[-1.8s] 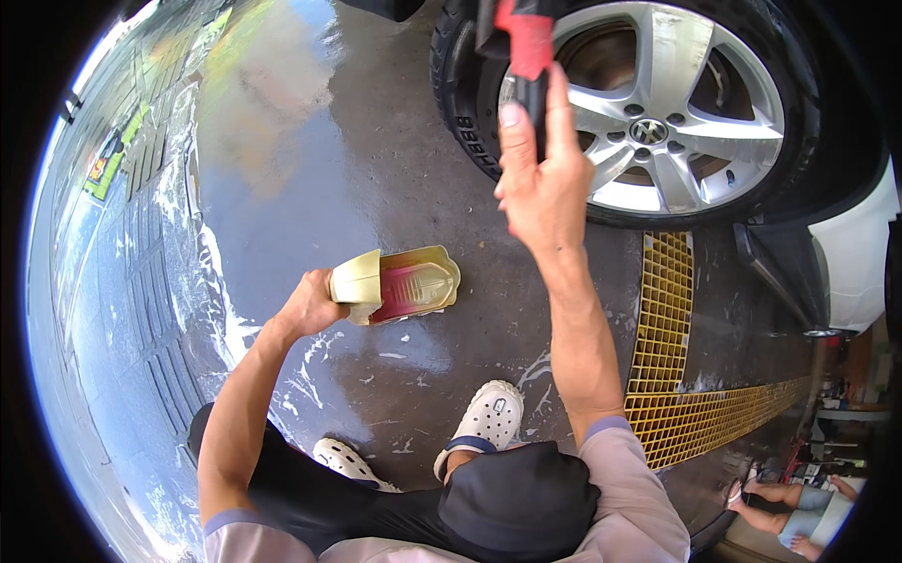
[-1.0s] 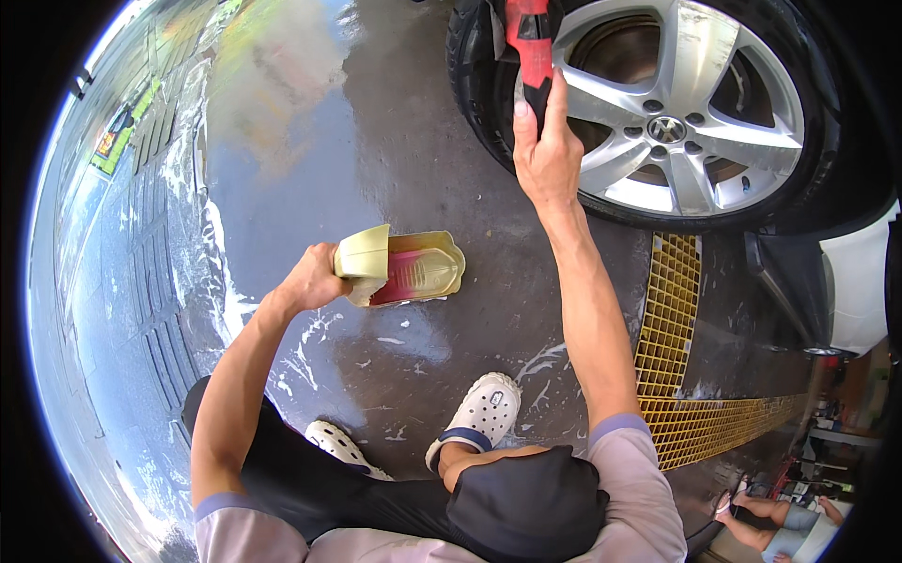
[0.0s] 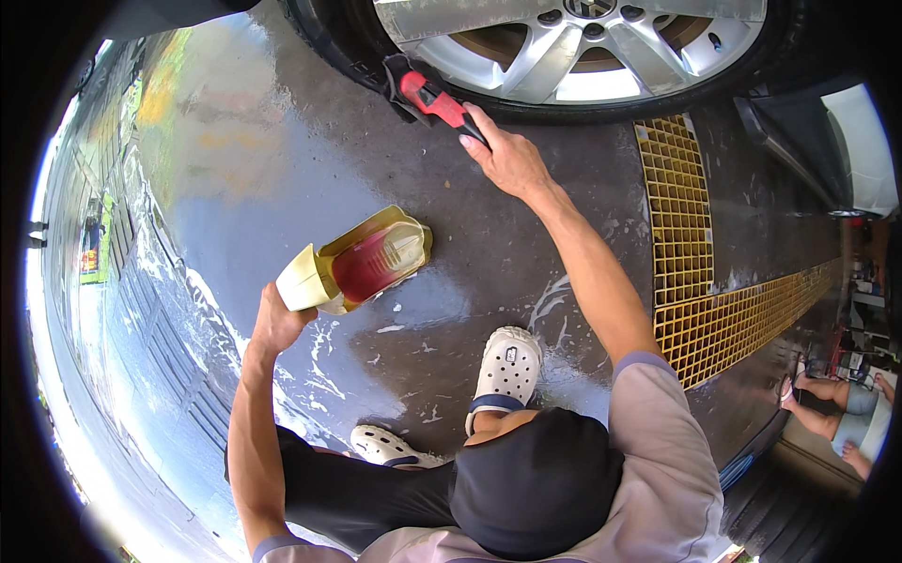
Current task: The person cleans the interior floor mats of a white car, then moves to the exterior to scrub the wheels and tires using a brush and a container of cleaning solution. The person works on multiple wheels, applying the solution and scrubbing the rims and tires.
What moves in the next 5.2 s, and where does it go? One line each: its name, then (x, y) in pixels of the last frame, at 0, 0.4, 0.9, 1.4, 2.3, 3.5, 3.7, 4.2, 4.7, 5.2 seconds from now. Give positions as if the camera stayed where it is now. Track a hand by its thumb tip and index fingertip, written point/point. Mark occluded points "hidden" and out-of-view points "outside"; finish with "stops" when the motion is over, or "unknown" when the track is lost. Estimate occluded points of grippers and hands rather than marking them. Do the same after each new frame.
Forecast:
red and black tire brush: (443, 107) (691, 137) (602, 140) outside outside hidden (795, 57) (739, 130) outside hidden
left hand: (311, 306)/(311, 287) (311, 304)/(311, 289) (318, 302)/(319, 282) (328, 295)/(328, 271) (322, 292)/(325, 269) (328, 282)/(324, 266) stops
right hand: (470, 141)/(476, 105) (704, 170)/(712, 146) (614, 134)/(587, 139) (306, 38)/(335, 17) unknown

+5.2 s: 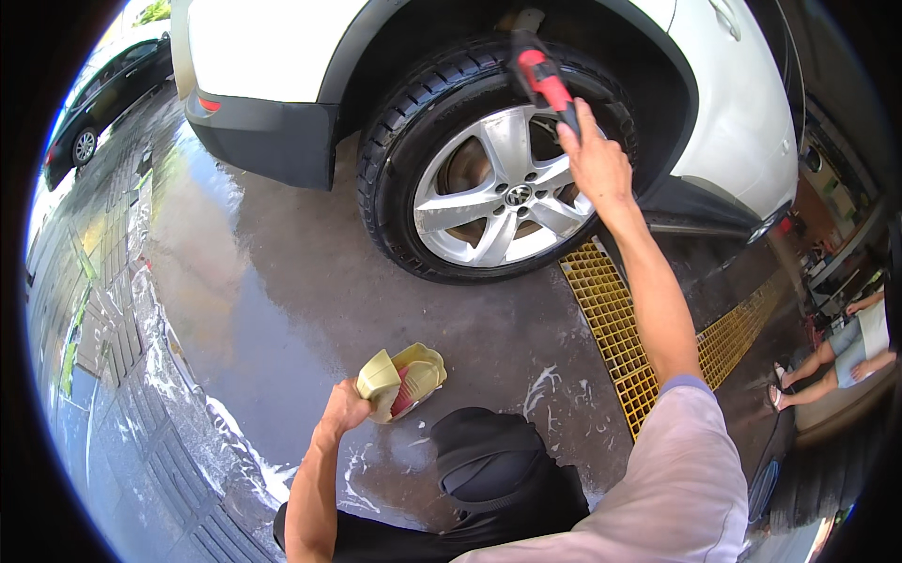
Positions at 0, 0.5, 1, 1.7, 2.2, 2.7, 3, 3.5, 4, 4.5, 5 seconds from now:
red and black tire brush: (552, 90) (567, 274) (399, 303) (852, 430) hidden (873, 266) (861, 249) (840, 261) (828, 252) (810, 256) (775, 270)
cut-open yellow plastic jug: (402, 383) (404, 378) (402, 416) (649, 501) (836, 310) (843, 238) (841, 231) (844, 248) (828, 242) (805, 247) (768, 271)
left hand: (373, 405)/(367, 392) (375, 403)/(374, 388) (402, 435)/(392, 424) outside/(606, 519) (853, 324)/(839, 312) (844, 230)/(837, 224) (840, 223)/(836, 218) (845, 249)/(844, 244) (829, 243)/(828, 239) (809, 252)/(806, 247) (774, 277)/(769, 273)
right hand: (561, 129)/(581, 102) (569, 263)/(557, 274) (411, 300)/(377, 308) (863, 440)/(843, 455) unknown

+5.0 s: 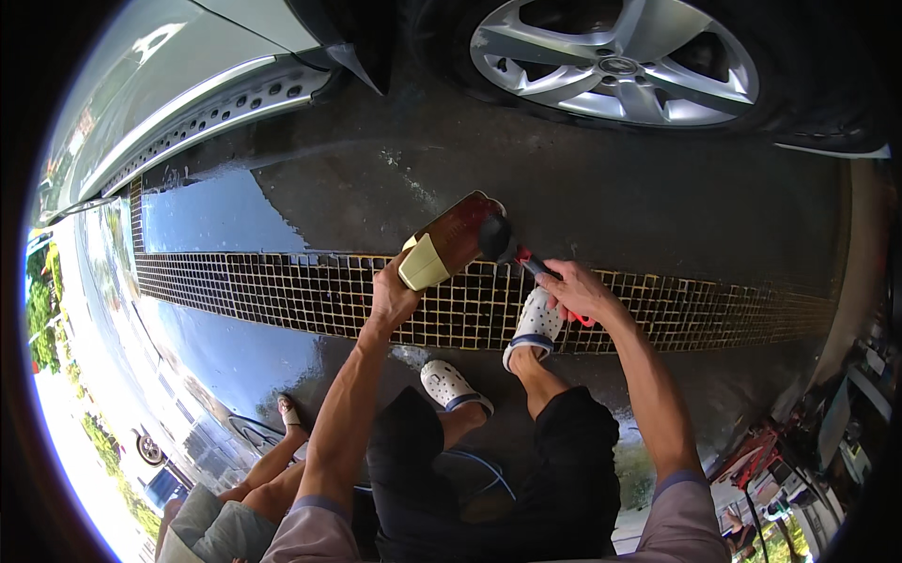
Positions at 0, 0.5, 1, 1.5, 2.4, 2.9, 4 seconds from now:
red and black tire brush: (530, 262) (531, 242) (507, 248) (692, 41) (778, 63) (796, 131) (761, 95)
left hand: (427, 277)/(422, 249) (418, 256)/(418, 230) (415, 250)/(416, 231) (414, 253)/(415, 238) (409, 254)/(406, 237) (403, 255)/(407, 242) (406, 262)/(412, 247)
right hand: (540, 277)/(544, 283) (549, 247)/(545, 246) (529, 254)/(504, 251) (687, 80)/(684, 42) (738, 100)/(778, 95) (764, 158)/(791, 152) (744, 120)/(766, 117)

